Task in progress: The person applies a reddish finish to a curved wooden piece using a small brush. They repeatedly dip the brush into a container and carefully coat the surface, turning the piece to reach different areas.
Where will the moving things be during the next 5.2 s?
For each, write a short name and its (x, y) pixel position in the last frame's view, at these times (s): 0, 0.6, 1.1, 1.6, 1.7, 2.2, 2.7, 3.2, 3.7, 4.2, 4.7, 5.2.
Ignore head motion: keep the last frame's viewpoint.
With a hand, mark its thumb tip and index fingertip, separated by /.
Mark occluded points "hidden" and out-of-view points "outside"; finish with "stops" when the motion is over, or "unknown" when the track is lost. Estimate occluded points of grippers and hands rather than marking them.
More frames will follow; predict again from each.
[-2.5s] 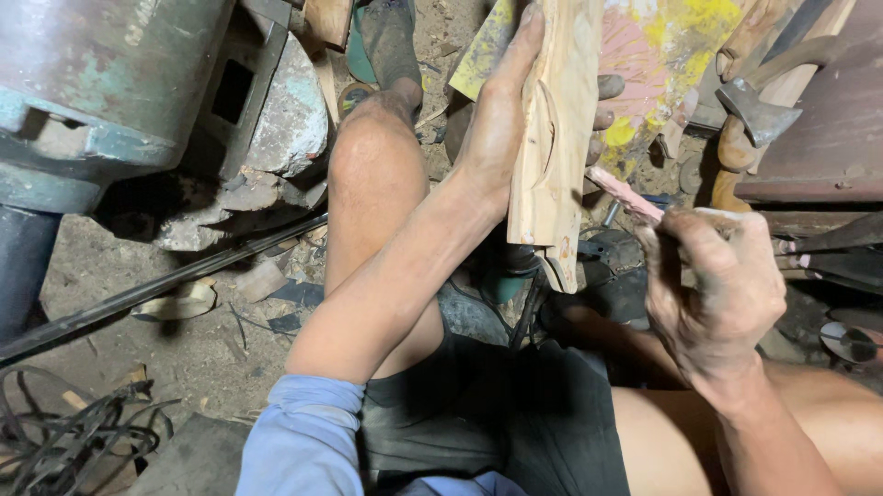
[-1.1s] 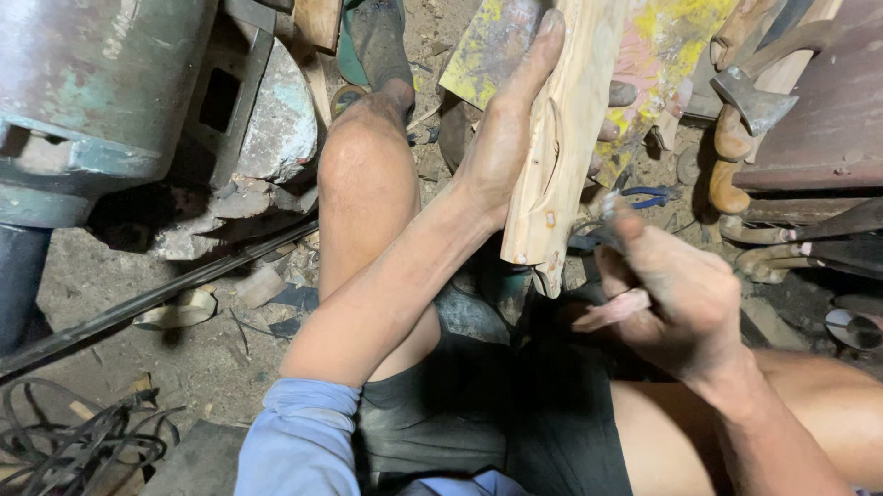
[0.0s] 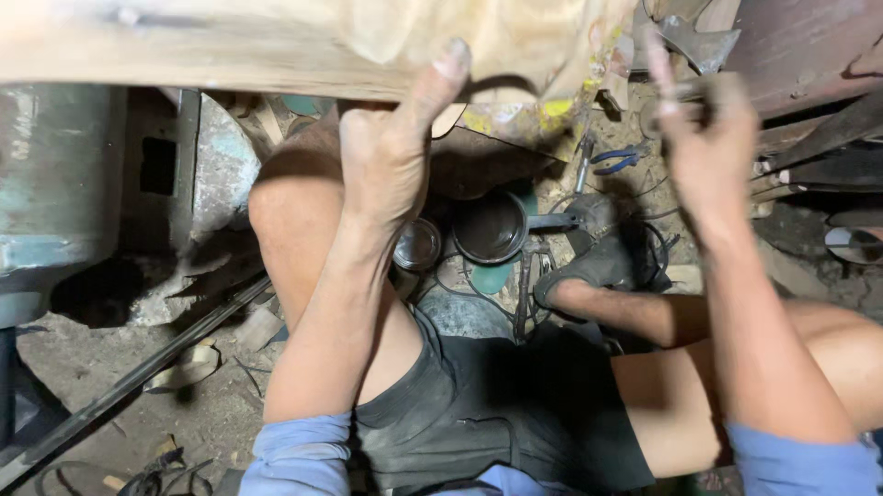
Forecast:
curved pale wooden sheath: (331, 34) (327, 46) (328, 32) (331, 59) (330, 60) (330, 68) (319, 73) (324, 75) (322, 78) (299, 89) (272, 105) (302, 83)
thin applicator stick coated in pink putty: (662, 80) (622, 91) (593, 99) (587, 157) (576, 144) (582, 136) (584, 134) (580, 134) (570, 139) (529, 247) (484, 253) (547, 261)
left hand: (445, 61)/(449, 89) (379, 45)/(406, 28) (381, 34)/(395, 18) (414, 57)/(405, 15) (423, 65)/(412, 24) (440, 72)/(436, 42) (424, 71)/(413, 36) (432, 74)/(423, 40) (433, 71)/(423, 43) (408, 79)/(421, 64) (379, 73)/(396, 61) (395, 71)/(400, 45)
right hand: (667, 107)/(680, 104) (563, 126)/(565, 113) (594, 108)/(610, 68) (611, 188)/(624, 155) (606, 176)/(621, 147) (606, 167)/(618, 135) (616, 205)/(604, 142) (612, 173)/(616, 145) (609, 208)/(592, 162) (564, 245)/(527, 226) (499, 235)/(482, 231) (588, 242)/(541, 212)

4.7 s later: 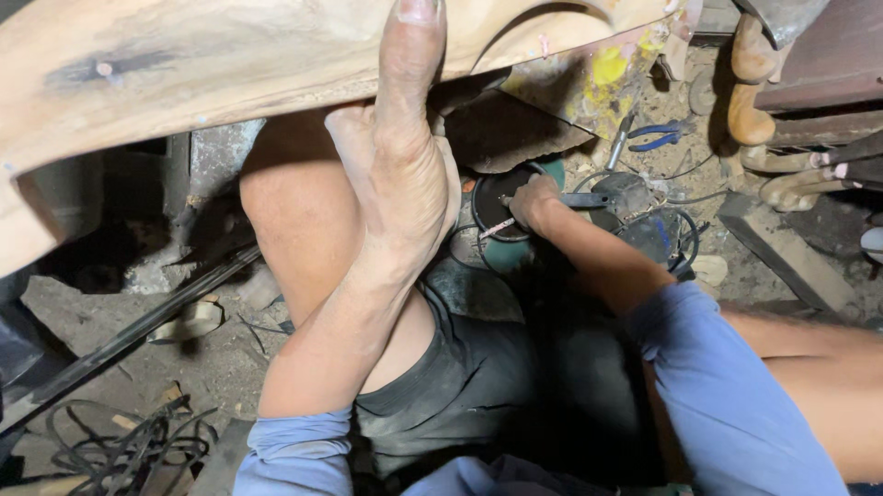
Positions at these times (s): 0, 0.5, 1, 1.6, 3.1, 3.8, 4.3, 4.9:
curved pale wooden sheath: (276, 55) (315, 29) (377, 39) (373, 47) outside outside outside (442, 29)
thin applicator stick coated in pink putty: (501, 226) (578, 256) (606, 269) (612, 269) outside outside outside outside
left hand: (416, 23)/(436, 7) (438, 24)/outside (501, 50)/(501, 15) (500, 69)/(509, 37) (540, 75)/(576, 30) (517, 30)/outside (487, 6)/outside outside
right hand: (520, 209)/(502, 202) (627, 240)/(578, 201) (641, 233)/(621, 131) (623, 216)/(624, 120) (862, 100)/outside outside (847, 112)/outside (813, 110)/(847, 53)

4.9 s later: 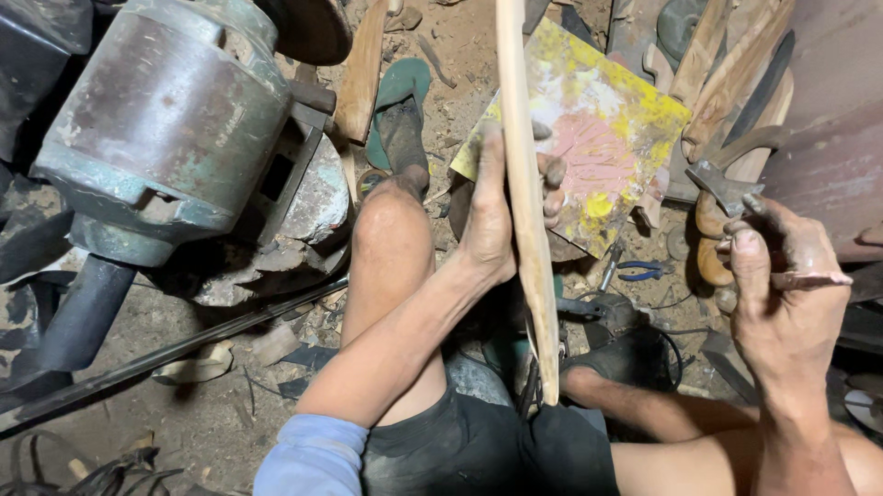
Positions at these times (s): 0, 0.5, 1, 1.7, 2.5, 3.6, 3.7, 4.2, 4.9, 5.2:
curved pale wooden sheath: (521, 158) (534, 176) (546, 172) (592, 224) (594, 224) (607, 237) (608, 237) (608, 237) (600, 232) (600, 231)
thin applicator stick coated in pink putty: (797, 280) (802, 282) (780, 243) (664, 238) (657, 243) (654, 302) (650, 301) (646, 296) (642, 259) (635, 257)
left hand: (487, 133)/(545, 134) (493, 131)/(565, 132) (504, 138)/(588, 151) (578, 189)/(620, 197) (576, 193)/(617, 201) (594, 208)/(631, 211) (595, 210)/(632, 212) (593, 210)/(630, 208) (569, 198)/(619, 207) (570, 198)/(618, 212)
right hand: (741, 231)/(757, 206) (748, 235)/(760, 213) (720, 239)/(737, 213) (678, 262)/(699, 238) (685, 268)/(682, 247) (672, 300)/(656, 239) (670, 298)/(654, 237) (673, 295)/(658, 237) (671, 269)/(682, 263) (664, 266)/(668, 268)

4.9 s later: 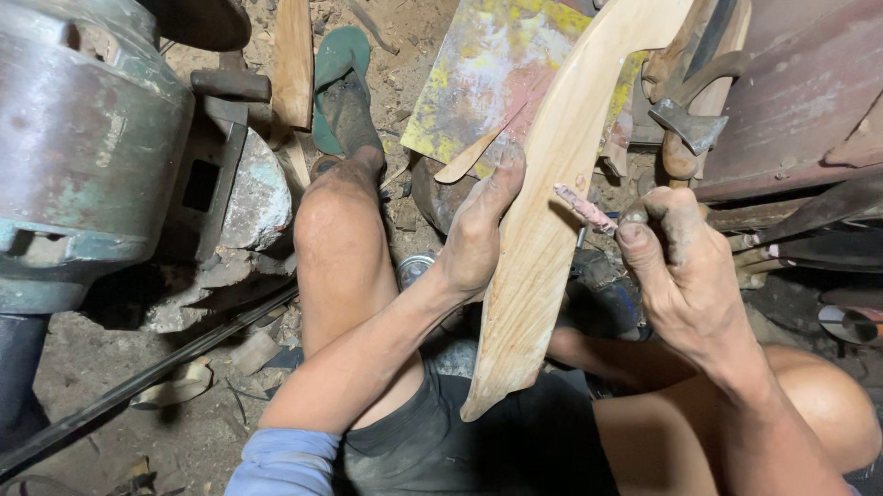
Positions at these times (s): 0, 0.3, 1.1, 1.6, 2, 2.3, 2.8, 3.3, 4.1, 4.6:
curved pale wooden sheath: (549, 193) (549, 191) (548, 190) (550, 189) (551, 189) (547, 194) (550, 195) (558, 204) (573, 181) (484, 145)
thin applicator stick coated in pink putty: (596, 216) (588, 215) (613, 212) (606, 209) (599, 204) (592, 201) (625, 254) (596, 266) (644, 253) (699, 177)
left hand: (509, 161)/(567, 162) (510, 160)/(567, 167) (507, 158)/(566, 156) (507, 156)/(564, 155) (510, 158)/(570, 166) (507, 152)/(572, 161) (509, 154)/(575, 164) (520, 160)/(584, 177) (522, 167)/(579, 171) (391, 58)/(501, 62)
right hand: (626, 224)/(638, 214) (618, 222)/(624, 221) (619, 226)/(637, 199) (623, 218)/(640, 197) (618, 219)/(644, 199) (629, 235)/(627, 209) (578, 280)/(615, 210) (576, 277)/(589, 207) (628, 253)/(671, 177) (676, 194)/(645, 169)

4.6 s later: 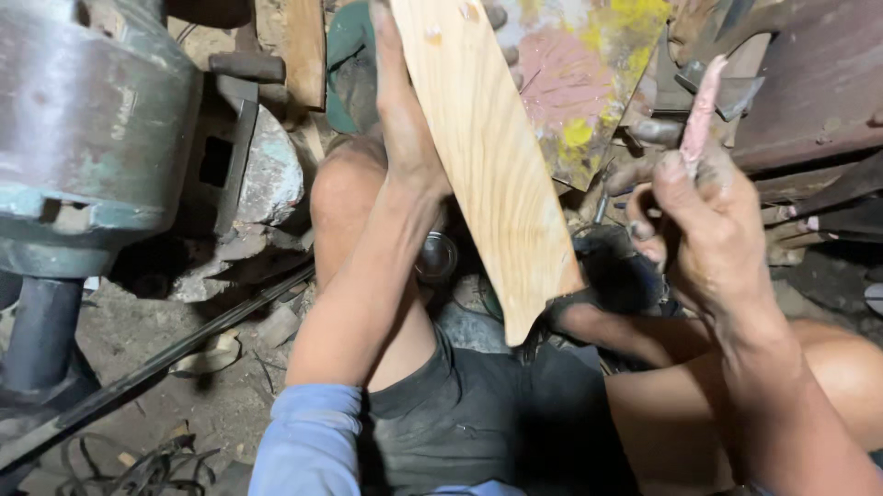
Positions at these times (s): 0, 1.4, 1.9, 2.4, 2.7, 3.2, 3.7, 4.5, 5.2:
curved pale wooden sheath: (476, 110) (439, 99) (438, 97) (446, 111) (442, 111) (495, 69) (509, 94) (570, 136) (568, 120)
thin applicator stick coated in pink putty: (697, 131) (622, 158) (612, 148) (605, 159) (602, 154) (659, 103) (662, 121) outside (821, 141)
left hand: (376, 23)/(489, 21) (365, 5)/(438, 16) (366, 7)/(437, 18) (383, 5)/(449, 26) (373, 14)/(430, 23) (453, 36)/(520, 53) (466, 46)/(525, 65) (530, 101)/(550, 100) (529, 97)/(549, 106)
right hand: (670, 149)/(641, 126) (627, 170)/(558, 164) (607, 175)/(554, 190) (595, 168)/(550, 185) (598, 182)/(551, 190) (649, 145)/(598, 122) (630, 174)/(599, 135) (777, 227)/(816, 85) (819, 178)/(805, 99)

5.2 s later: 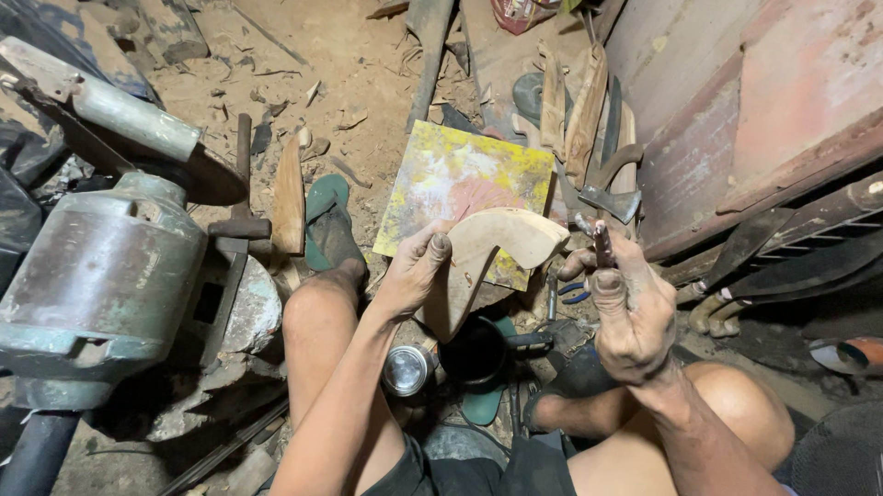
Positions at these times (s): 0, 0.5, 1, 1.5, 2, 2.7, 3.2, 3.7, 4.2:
curved pale wooden sheath: (479, 251) (477, 243) (460, 236) (473, 249) (463, 258) (433, 239) (426, 228) (454, 257) (537, 204)
thin applicator stick coated in pink putty: (603, 245) (597, 239) (532, 249) (531, 240) (557, 232) (578, 237) (583, 235) (666, 205) (680, 260)
left hand: (445, 240)/(466, 243) (444, 231)/(466, 224) (418, 216)/(435, 203) (430, 230)/(475, 216) (434, 229)/(434, 219) (402, 225)/(404, 199) (403, 229)/(405, 206) (461, 259)/(448, 238) (537, 227)/(529, 197)
right hand: (603, 267)/(592, 223) (592, 265)/(586, 229) (494, 275)/(520, 233) (499, 269)/(517, 224) (531, 241)/(530, 236) (553, 242)/(546, 233) (557, 242)/(547, 233) (634, 217)/(624, 213) (647, 288)/(647, 271)

